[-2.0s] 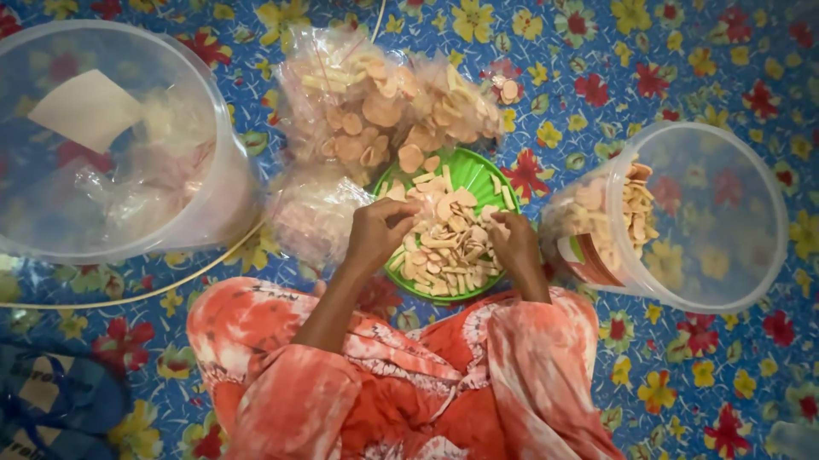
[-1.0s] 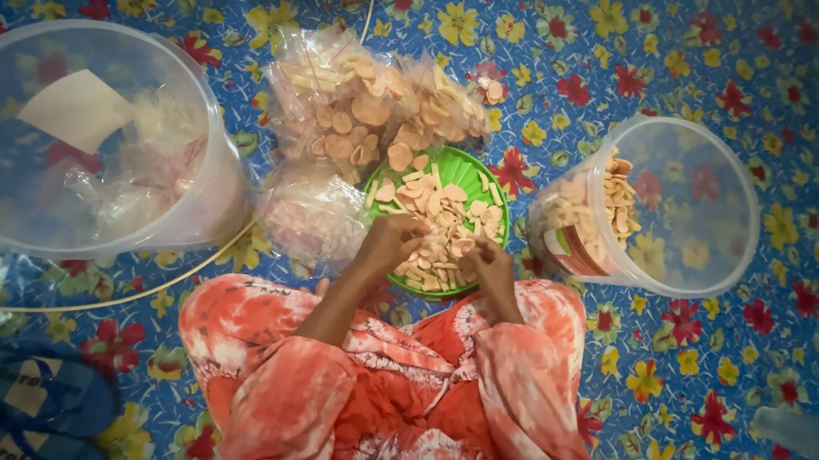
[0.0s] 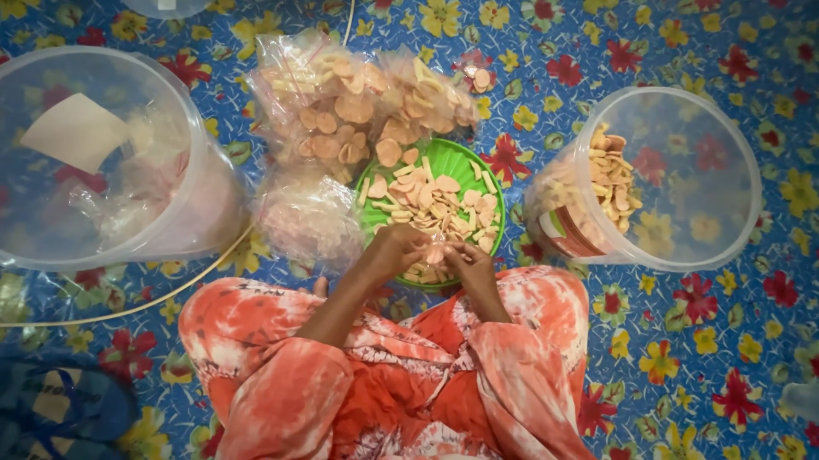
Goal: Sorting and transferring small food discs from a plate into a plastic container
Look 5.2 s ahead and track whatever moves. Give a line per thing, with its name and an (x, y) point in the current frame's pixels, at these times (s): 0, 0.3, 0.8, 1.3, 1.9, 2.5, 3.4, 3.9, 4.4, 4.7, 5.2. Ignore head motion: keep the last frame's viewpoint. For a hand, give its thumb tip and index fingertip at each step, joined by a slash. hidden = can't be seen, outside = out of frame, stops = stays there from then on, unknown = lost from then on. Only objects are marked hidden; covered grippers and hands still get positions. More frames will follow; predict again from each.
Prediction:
small clear zip bag of food slices: (434, 254) (432, 252) (434, 253) (434, 254) (422, 241) (430, 241) (433, 247) (432, 250) (431, 252) (428, 257) (422, 261)
left hand: (425, 258)/(431, 241) (427, 255)/(434, 233) (436, 258)/(444, 230) (433, 249)/(441, 232) (410, 233)/(419, 217) (416, 238)/(425, 221) (422, 241)/(430, 224) (426, 250)/(433, 229) (430, 263)/(439, 232) (429, 253)/(436, 235) (423, 250)/(426, 246)
right hand: (444, 247)/(445, 241) (443, 254)/(446, 244) (435, 254)/(438, 244) (439, 253)/(441, 248) (465, 249)/(466, 238) (464, 238)/(468, 230) (450, 244)/(451, 237) (443, 250)/(443, 241) (437, 255)/(442, 239) stops

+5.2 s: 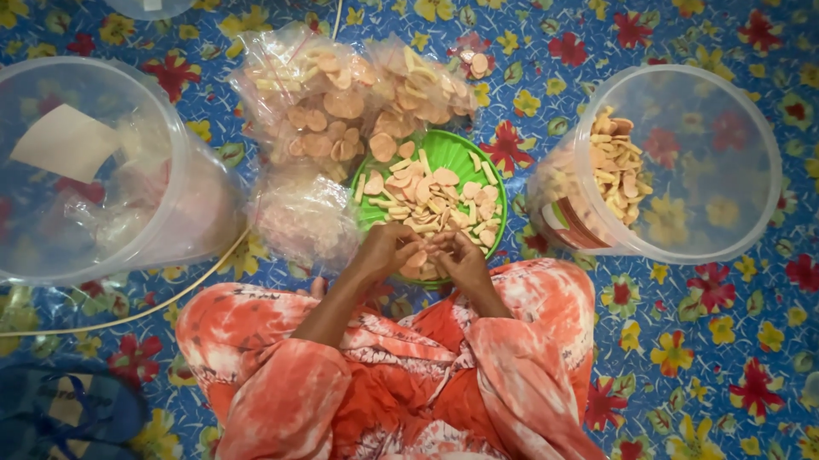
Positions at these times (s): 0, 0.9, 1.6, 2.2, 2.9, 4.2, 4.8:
small clear zip bag of food slices: (420, 258) (419, 258) (418, 255) (427, 233) (362, 103) (341, 106) (341, 106)
small clear zip bag of food slices: hidden hidden hidden hidden hidden (343, 240) (407, 261)
left hand: (420, 247)/(423, 243) (421, 238)/(421, 232) (410, 238)/(411, 236) (419, 225)/(418, 218) (410, 126)/(401, 106) (344, 223)/(356, 207) (395, 259)/(422, 250)
right hand: (434, 252)/(435, 238) (430, 253)/(433, 246) (436, 255)/(439, 250) (448, 241)/(449, 234) (450, 241)/(448, 233) (442, 250)/(439, 243) (433, 258)/(428, 248)

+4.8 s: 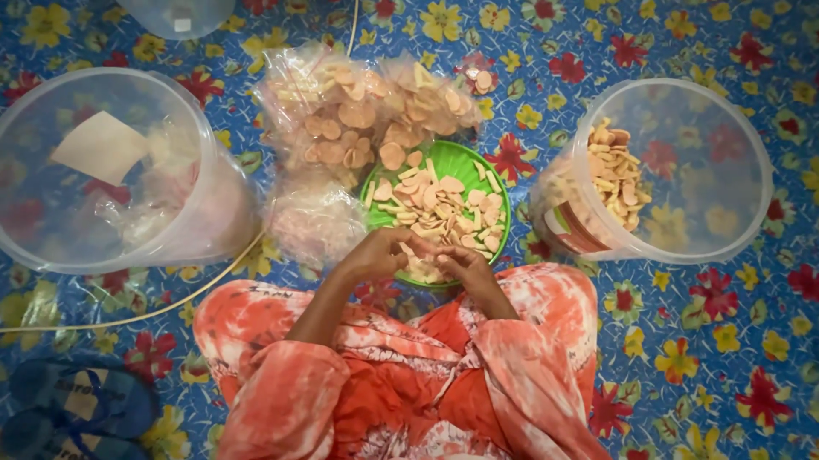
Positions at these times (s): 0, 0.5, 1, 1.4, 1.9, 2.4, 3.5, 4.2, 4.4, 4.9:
small clear zip bag of food slices: (415, 261) (419, 255) (427, 271) (432, 267) (429, 270) (430, 258) (427, 243) (434, 247) (438, 249) (437, 256)
left hand: (403, 258)/(429, 249) (410, 240)/(412, 228) (435, 262)/(430, 259) (426, 258)/(416, 259) (428, 262)/(426, 256) (422, 256)/(429, 239) (418, 238)/(419, 223) (422, 247)/(424, 231) (424, 251)/(426, 236) (427, 261)/(432, 242)
right hand: (440, 259)/(434, 250) (439, 253)/(437, 252) (430, 265)/(430, 259) (437, 256)/(442, 253) (441, 270)/(429, 261) (443, 259)/(436, 255) (484, 225)/(494, 213) (460, 242)/(465, 232) (456, 247)/(460, 239) (447, 255)/(448, 247)

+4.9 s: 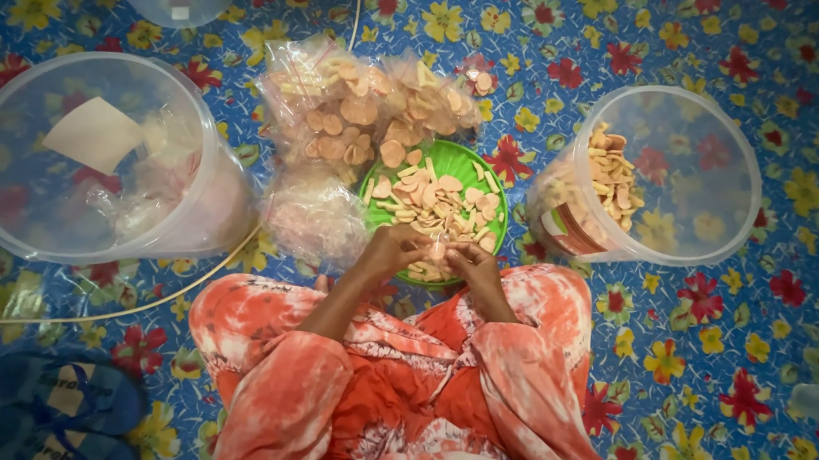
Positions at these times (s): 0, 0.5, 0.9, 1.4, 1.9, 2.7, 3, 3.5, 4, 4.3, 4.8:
small clear zip bag of food slices: (436, 254) (435, 253) (434, 248) (432, 239) (438, 240) (435, 251) (432, 252) (426, 241) (423, 235) (425, 237) (434, 243)
left hand: (428, 259)/(432, 240) (432, 259)/(438, 236) (427, 252)/(431, 234) (423, 244)/(427, 226) (423, 244)/(427, 225) (425, 252)/(431, 232) (428, 259)/(435, 237) (414, 237)/(422, 218) (413, 229)/(420, 212) (414, 234)/(420, 216) (420, 245)/(427, 226)
right hand: (446, 253)/(447, 245) (439, 257)/(446, 241) (441, 240)/(448, 229) (480, 207)/(482, 195) (466, 232)/(468, 221) (444, 247)/(445, 241) (437, 255)/(438, 244) (473, 234)/(475, 225) (460, 234)/(462, 219) (454, 233)/(459, 224) (453, 244)/(457, 234)

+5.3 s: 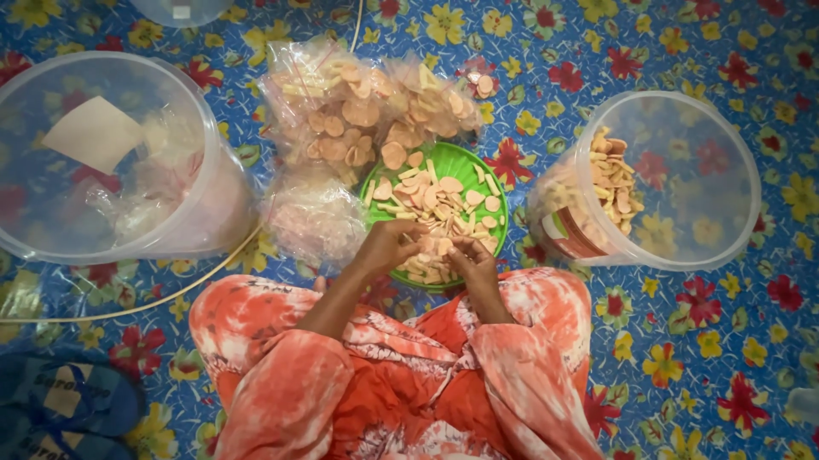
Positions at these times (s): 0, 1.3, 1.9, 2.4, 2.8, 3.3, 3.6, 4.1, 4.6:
small clear zip bag of food slices: (435, 250) (428, 255) (423, 258) (418, 256) (421, 260) (417, 259) (417, 258) (420, 253) (421, 169)
left hand: (420, 248)/(429, 228) (422, 251)/(433, 228) (426, 252)/(431, 238) (423, 246)/(426, 240) (423, 246)/(424, 243) (417, 242)/(417, 239) (414, 237)/(416, 236) (420, 240)/(420, 234) (425, 163)/(426, 157)
right hand: (450, 251)/(453, 240) (439, 251)/(441, 243) (431, 262)/(427, 256) (436, 258)/(437, 249) (439, 256)/(442, 246) (435, 255)/(434, 256) (441, 250)/(437, 252) (446, 246)/(443, 246) (462, 238)/(459, 240)

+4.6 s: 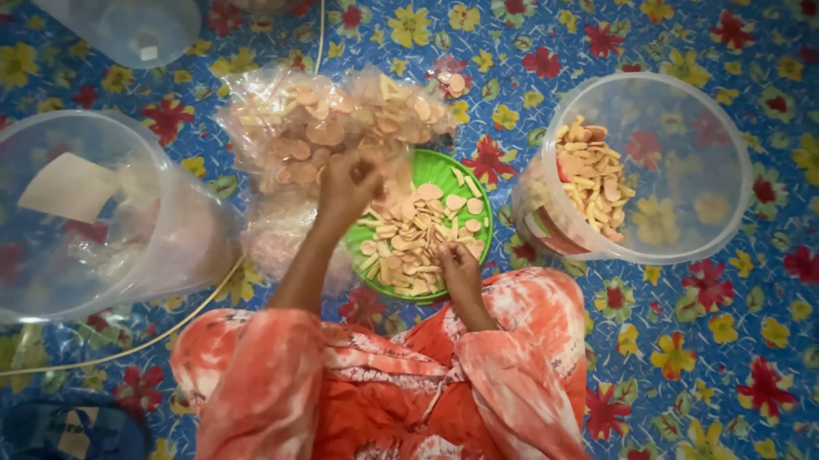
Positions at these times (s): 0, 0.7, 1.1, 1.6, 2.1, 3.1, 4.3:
small clear zip bag of food slices: (390, 181) (323, 133) stops
empty small clear zip bag: hidden hidden hidden (306, 247) (320, 261) (382, 291) (393, 279)
left hand: (384, 178)/(383, 172) (325, 185)/(319, 169) (334, 260)/(330, 246) (332, 255)/(334, 250) (322, 252)/(328, 258) (363, 289)/(367, 284) (371, 263)/(371, 258)
right hand: (442, 246)/(440, 247) (440, 248)/(437, 249) (436, 251)/(434, 253) (436, 256)/(435, 258) (425, 260)/(426, 258) (415, 270)/(414, 269) (427, 262)/(425, 263)

